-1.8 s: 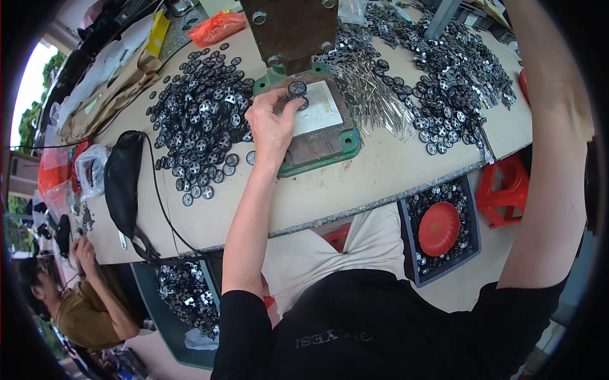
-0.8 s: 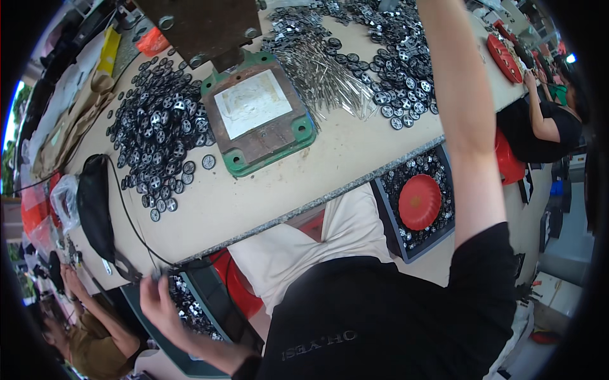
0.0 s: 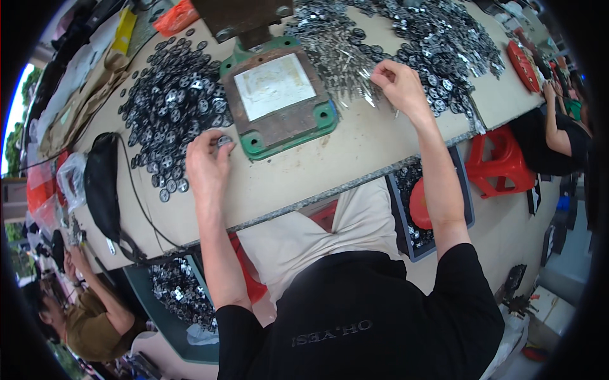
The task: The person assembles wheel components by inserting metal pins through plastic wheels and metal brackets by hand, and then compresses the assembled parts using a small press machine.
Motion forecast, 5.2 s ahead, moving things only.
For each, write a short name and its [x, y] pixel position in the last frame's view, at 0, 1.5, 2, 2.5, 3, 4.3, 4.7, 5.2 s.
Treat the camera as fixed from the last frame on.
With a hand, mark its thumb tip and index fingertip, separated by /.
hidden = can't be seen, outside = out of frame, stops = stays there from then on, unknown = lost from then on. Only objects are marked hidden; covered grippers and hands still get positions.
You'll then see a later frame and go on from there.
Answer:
black and silver wheel: [224, 142] [311, 164] [314, 161] [309, 160] [308, 163] [307, 166] [309, 166] [312, 169]
thin metal pin: [369, 78] [319, 158] [319, 159] hidden hidden [325, 157] stops
left hand: [227, 143]/[218, 136] [301, 166]/[308, 149] [308, 167]/[310, 147] [299, 165]/[304, 145] [300, 168]/[305, 148] [308, 170]/[305, 151] [310, 171]/[306, 153] [314, 175]/[310, 156]
right hand: [376, 76]/[376, 75] [328, 154]/[325, 148] [328, 163]/[328, 156] [363, 43]/[366, 37] [341, 20]/[352, 12] [349, 137]/[337, 121] [346, 143]/[337, 119] [346, 144]/[337, 121]

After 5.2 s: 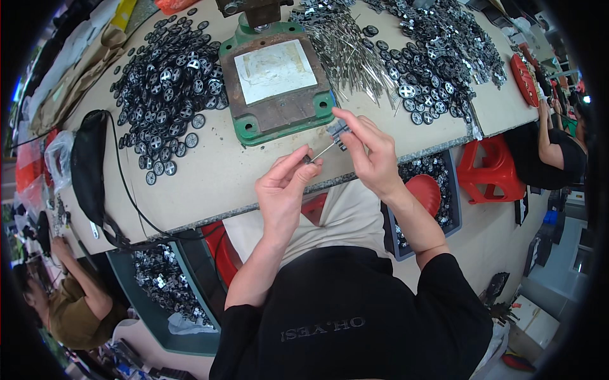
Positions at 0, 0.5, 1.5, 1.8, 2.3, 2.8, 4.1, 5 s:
black and silver wheel: [307, 160] [312, 166] [311, 167] [308, 167] [310, 165] [310, 165] [314, 166] [321, 155]
metal bracket: [340, 133] [340, 140] [317, 155] [316, 155] [317, 154] [319, 153] [325, 159] [321, 145]
black and silver wheel: hidden hidden hidden hidden [385, 71] [361, 129] [342, 148] [327, 138]
left hand: [309, 166]/[305, 146] [310, 170]/[310, 153] [301, 165]/[309, 145] [298, 162]/[308, 145] [301, 160]/[311, 145] [303, 161]/[312, 146] [318, 171]/[316, 153] [316, 155]/[313, 141]
right hand: [345, 137]/[338, 112] [341, 146]/[336, 122] [378, 77]/[381, 71] [375, 67]/[376, 66] [390, 70]/[387, 63] [365, 136]/[358, 119] [347, 153]/[339, 144] [336, 157]/[335, 142]

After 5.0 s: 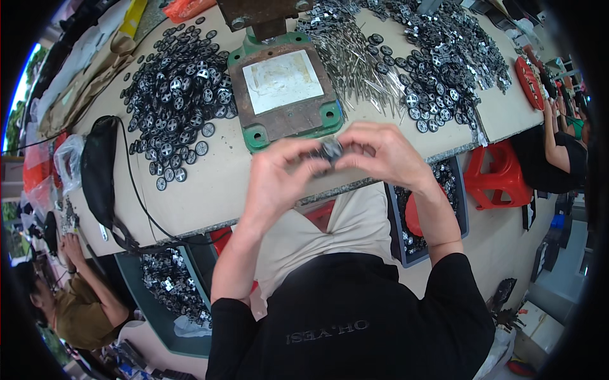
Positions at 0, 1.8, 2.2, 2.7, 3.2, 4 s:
black and silver wheel: [326, 163] [209, 237] hidden hidden hidden hidden
metal bracket: [326, 154] [216, 234] hidden hidden hidden hidden
black and silver wheel: [332, 147] [221, 230] hidden hidden hidden hidden
black and silver wheel: [202, 148] [202, 148] [202, 148] [201, 151] [241, 181] [298, 219]
left hand: [321, 164]/[318, 150] [206, 241]/[207, 230] [184, 242]/[176, 231] [203, 152]/[196, 146] [262, 186]/[265, 175] [297, 223]/[300, 206]

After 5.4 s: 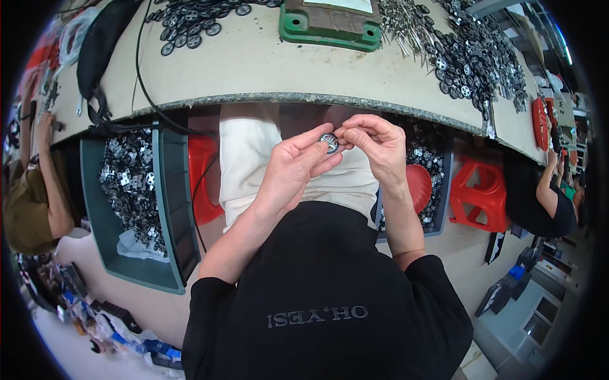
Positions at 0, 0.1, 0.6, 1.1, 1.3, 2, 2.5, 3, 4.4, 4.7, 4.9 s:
black and silver wheel: [328, 143] [332, 142] [334, 140] [339, 118] [338, 116] [338, 111] [337, 116] [334, 104] stops
thin metal pin: [338, 139] [342, 138] hidden hidden hidden hidden hidden hidden [348, 104] stops
metal bracket: hidden hidden hidden hidden hidden hidden hidden [389, 80] [374, 92] stops
metal bracket: hidden hidden hidden hidden hidden outside [412, 31] stops
left hand: [325, 141]/[330, 127] [330, 141]/[334, 127] [332, 142]/[338, 126] [335, 115]/[344, 104] [333, 112]/[343, 102] [332, 108]/[344, 99] [330, 112]/[342, 102] [327, 100]/[336, 91] [330, 109]/[330, 94] stops
right hand: [349, 132]/[344, 123] [351, 130]/[347, 122] [352, 137]/[353, 132] [383, 103]/[376, 88] [431, 31]/[429, 28] outside [430, 17]/[428, 15] [388, 85]/[388, 72] [377, 102]/[377, 86] stops

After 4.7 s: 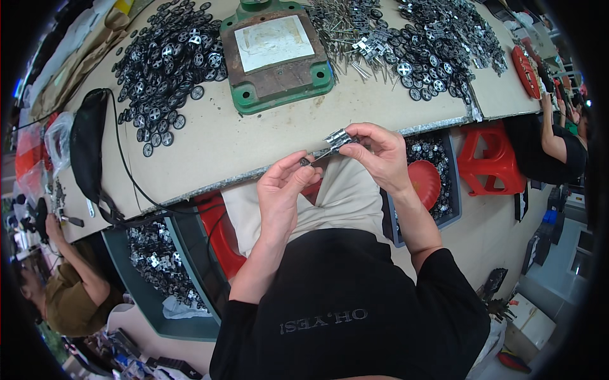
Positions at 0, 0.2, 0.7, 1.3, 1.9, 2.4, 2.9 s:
black and silver wheel: [305, 161] [305, 162] [309, 165] [314, 161] [319, 168] [318, 163] [318, 168]
thin metal pin: [321, 157] [322, 155] [325, 156] [340, 153] [341, 164] [344, 152] [340, 158]
metal bracket: [340, 140] [340, 136] [341, 141] [325, 154] [331, 162] stops
black and silver wheel: hidden hidden hidden hidden [402, 71] [355, 145] [348, 152]
left hand: [306, 168]/[303, 151] [308, 171]/[303, 152] [312, 173]/[305, 154] [316, 169]/[311, 150] [314, 169]/[322, 153] [313, 166]/[320, 149] [325, 174]/[318, 154]
right hand: [344, 148]/[343, 132] [344, 146]/[342, 130] [344, 150]/[344, 138] [331, 163]/[329, 149] [404, 75]/[409, 63] [357, 158]/[346, 135] [349, 165]/[343, 145]

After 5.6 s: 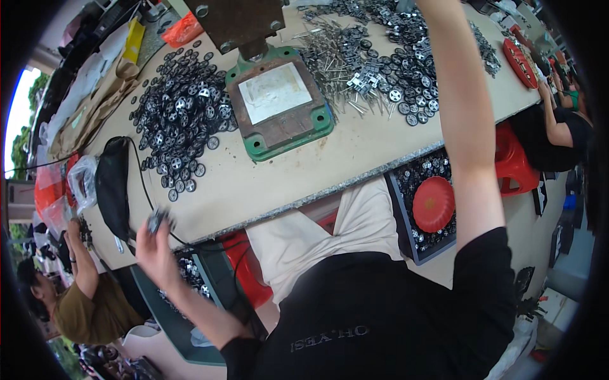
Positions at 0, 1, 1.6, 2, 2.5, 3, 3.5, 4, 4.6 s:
black and silver wheel: [212, 142] [212, 142] [222, 161] [284, 177] [295, 181] [296, 183] [305, 180] stops
thin metal pin: hidden hidden hidden hidden [306, 173] [309, 175] [312, 176] [314, 177] [321, 166]
metal bracket: [358, 82] [358, 82] [358, 82] [358, 82] [358, 82] [358, 82] [358, 82] [358, 82] [348, 102]
left hand: [160, 229]/[152, 219] [221, 175]/[208, 166] [228, 161]/[217, 153] [281, 180]/[284, 162] [294, 181]/[300, 165] [299, 184]/[301, 167] [298, 187]/[301, 169] [302, 187]/[303, 165] [304, 183]/[307, 163]
right hand: outside [356, 111]/[357, 108] [362, 108]/[361, 103] [352, 119]/[355, 117] [312, 164]/[308, 162] [312, 174]/[311, 169] [316, 185]/[312, 181] [321, 173]/[315, 167] [355, 114]/[355, 103]

